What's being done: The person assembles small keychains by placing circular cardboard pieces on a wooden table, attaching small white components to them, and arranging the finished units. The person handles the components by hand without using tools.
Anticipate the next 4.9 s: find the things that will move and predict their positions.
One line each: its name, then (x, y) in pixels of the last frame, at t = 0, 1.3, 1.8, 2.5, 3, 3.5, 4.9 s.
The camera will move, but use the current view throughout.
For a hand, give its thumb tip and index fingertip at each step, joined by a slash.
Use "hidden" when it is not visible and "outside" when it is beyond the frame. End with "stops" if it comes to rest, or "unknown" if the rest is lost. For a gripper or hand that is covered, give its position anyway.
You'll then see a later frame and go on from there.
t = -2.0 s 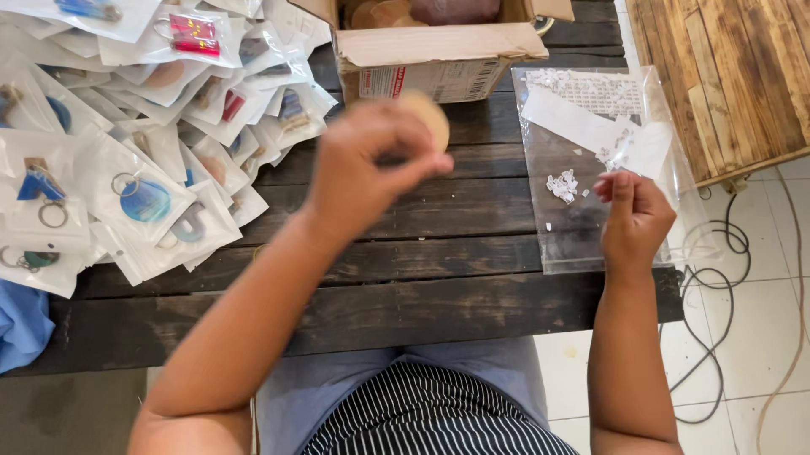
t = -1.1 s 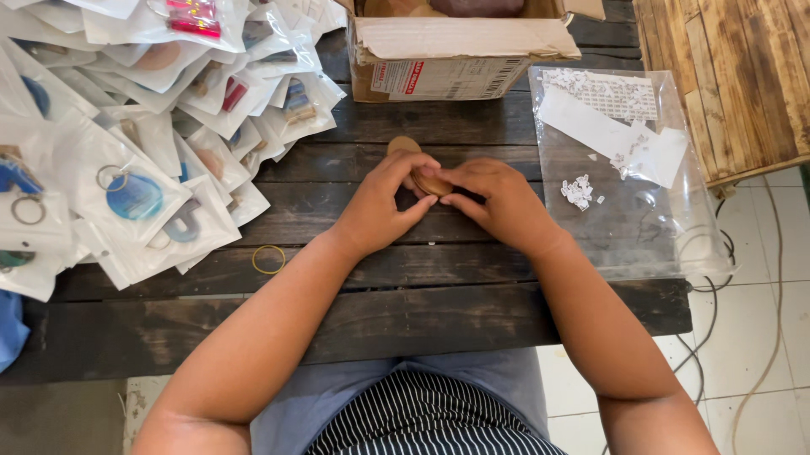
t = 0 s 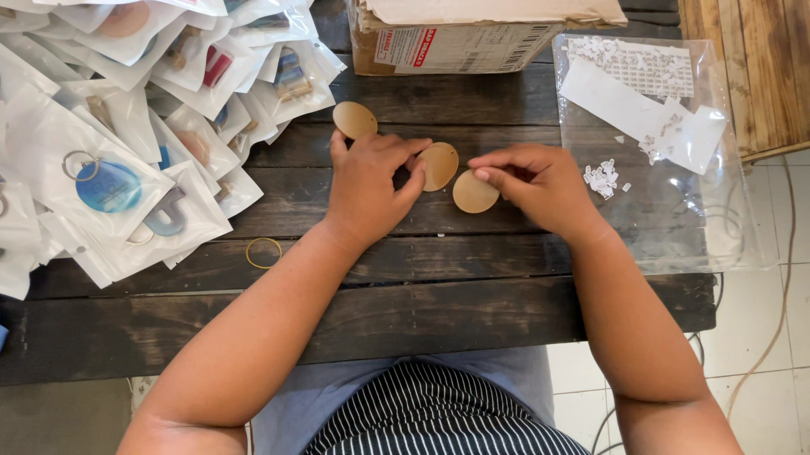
round brown cardboard disc: (476, 191) (462, 189) (452, 194) (444, 190) (449, 190) (459, 200) (455, 204)
round brown cardboard disc: (437, 166) (422, 156) (414, 152) stops
tiny white sticker piece: hidden hidden hidden (580, 225) (577, 226) (500, 172) (448, 184)
left hand: (421, 162)/(430, 150) (428, 169)/(431, 146) (446, 198)/(459, 170) (442, 197)/(449, 163) (441, 202)/(456, 162) (453, 209)/(453, 177) (449, 193)/(445, 188)
right hand: (477, 174)/(475, 161) (480, 180)/(475, 158) (500, 152)/(502, 135) (579, 230)/(584, 221) (581, 230)/(583, 223) (511, 176)/(508, 158) (458, 194)/(460, 181)

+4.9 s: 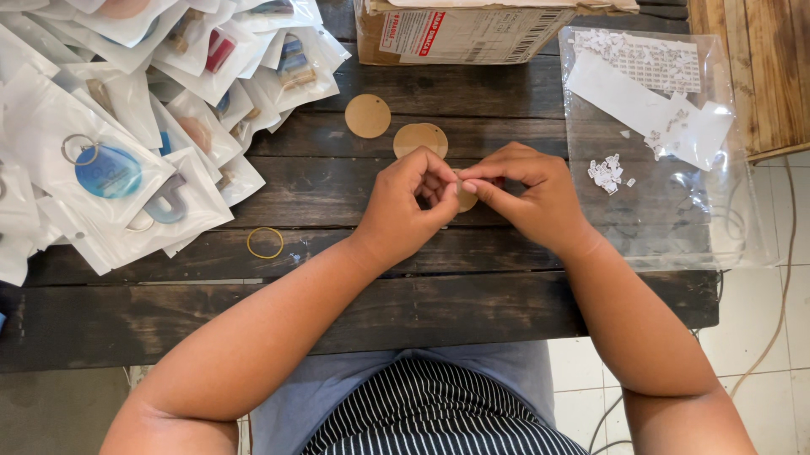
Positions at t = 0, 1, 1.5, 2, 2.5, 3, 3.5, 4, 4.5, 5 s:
tiny white sticker piece: (457, 174) (468, 177) (471, 178) (470, 185) (471, 185) (473, 182) (472, 185) (472, 188) (474, 183) (475, 174)
left hand: (455, 186)/(451, 180) (465, 181)/(463, 173) (465, 177)/(467, 173) (467, 188)/(463, 178) (468, 191)/(465, 180) (468, 182)/(468, 173) (469, 192)/(467, 179) (470, 194)/(467, 180) (468, 185)/(467, 176) (456, 177)/(456, 168)
right hand: (464, 186)/(466, 174) (472, 182)/(470, 179) (471, 185)/(467, 180) (469, 191)/(469, 187) (471, 192)/(473, 190) (473, 188)/(471, 188) (473, 192)/(472, 190) (471, 196)/(475, 192) (474, 189)/(477, 188) (481, 181)/(482, 177)

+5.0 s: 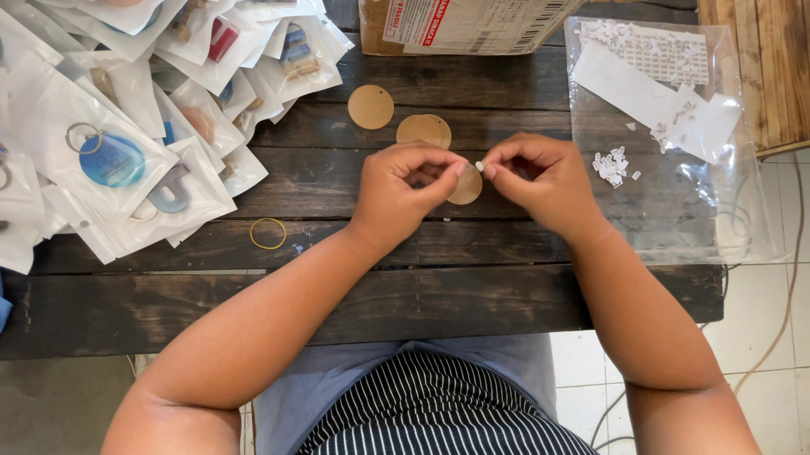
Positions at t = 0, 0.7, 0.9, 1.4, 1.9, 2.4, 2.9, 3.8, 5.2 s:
round brown cardboard disc: (464, 186) (464, 186) (464, 186) (464, 186) (464, 186) (464, 186) (464, 186) (466, 167) (454, 152)
tiny white sticker piece: (480, 166) (504, 152) (511, 148) (529, 138) stops
left hand: (460, 168)/(461, 159) (451, 154)/(449, 147) (453, 156)/(452, 146) (460, 164)/(459, 153) (464, 166)/(465, 151) (459, 162)/(463, 149) (462, 213)/(451, 154) (450, 167)/(463, 158) (443, 145)/(456, 144)
right hand: (486, 173)/(487, 169) (536, 124)/(520, 123) (483, 156)/(482, 146) (470, 167)/(475, 158) (476, 158)/(485, 154) (469, 160)/(476, 155) (485, 146)/(491, 138) (495, 146)/(492, 141) (463, 176)/(462, 169)

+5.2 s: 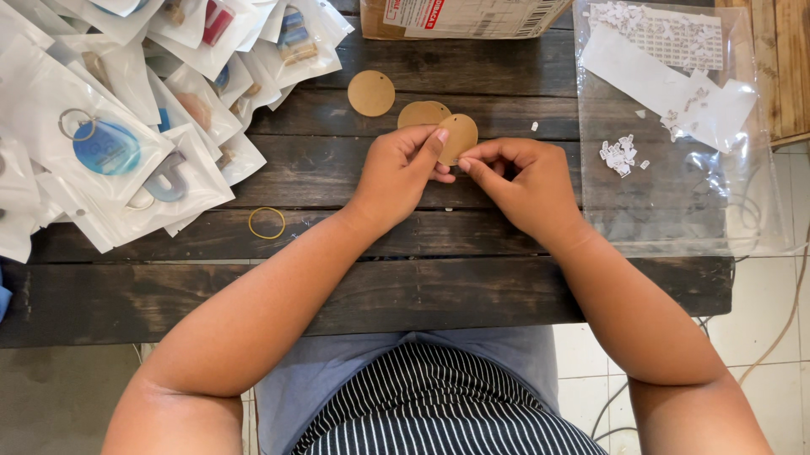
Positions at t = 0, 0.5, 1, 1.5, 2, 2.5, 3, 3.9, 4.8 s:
round brown cardboard disc: (456, 139) (455, 138) (454, 137) (454, 137) (453, 138) (454, 138) (455, 137) (462, 135) (465, 125)
left hand: (445, 133)/(459, 132) (443, 131)/(456, 129) (442, 130)/(455, 128) (442, 131)/(455, 130) (440, 131)/(455, 130) (442, 131)/(455, 130) (443, 130)/(457, 129) (443, 134)/(459, 129) (453, 147)/(463, 165)
right hand: (465, 165)/(464, 158) (461, 162)/(462, 155) (462, 162)/(463, 156) (460, 162)/(462, 156) (460, 162)/(462, 156) (459, 162)/(461, 156) (461, 163)/(463, 159) (483, 141)/(479, 124) (487, 130)/(488, 109)

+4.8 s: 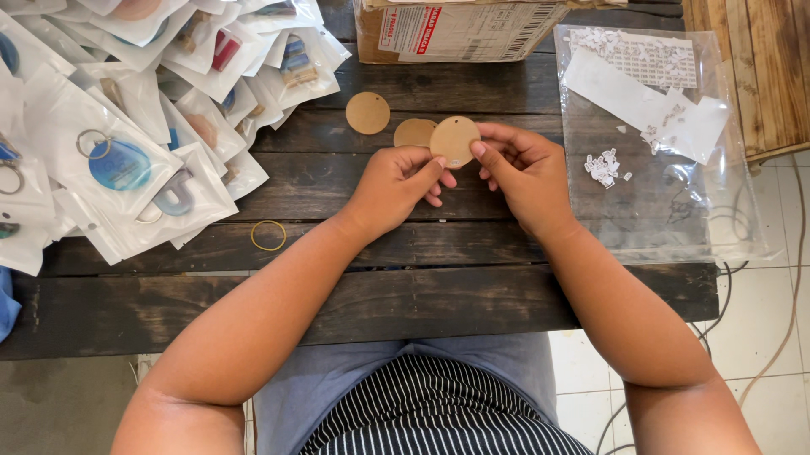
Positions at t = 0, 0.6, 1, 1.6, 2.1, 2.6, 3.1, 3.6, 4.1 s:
left hand: (444, 162)/(454, 178) (441, 160)/(453, 176) (449, 163)/(452, 176) (450, 168)/(450, 177) (431, 153)/(439, 178) (441, 160)/(443, 174) (445, 164)/(443, 183) stops
right hand: (476, 146)/(477, 127) (473, 145)/(481, 127) (472, 147)/(482, 129) (470, 148)/(478, 131) (459, 164)/(473, 132) (451, 167)/(456, 154) (457, 170)/(462, 135) (464, 162)/(456, 138) (465, 163)/(458, 141)

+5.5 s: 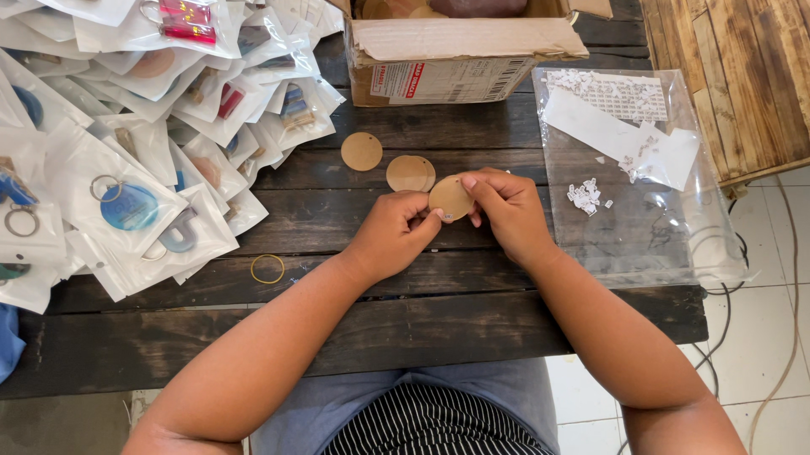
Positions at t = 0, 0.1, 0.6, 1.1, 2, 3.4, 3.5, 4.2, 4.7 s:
round brown cardboard disc: (452, 198) (452, 198) (451, 196) (448, 191) stops
right hand: (468, 179)/(454, 185) (468, 182)/(452, 183) (464, 182)/(451, 178) (456, 197)/(449, 172) (464, 187)/(455, 163) (453, 207)/(444, 178) (452, 208)/(445, 181) (448, 208)/(440, 184) (445, 211)/(439, 180)

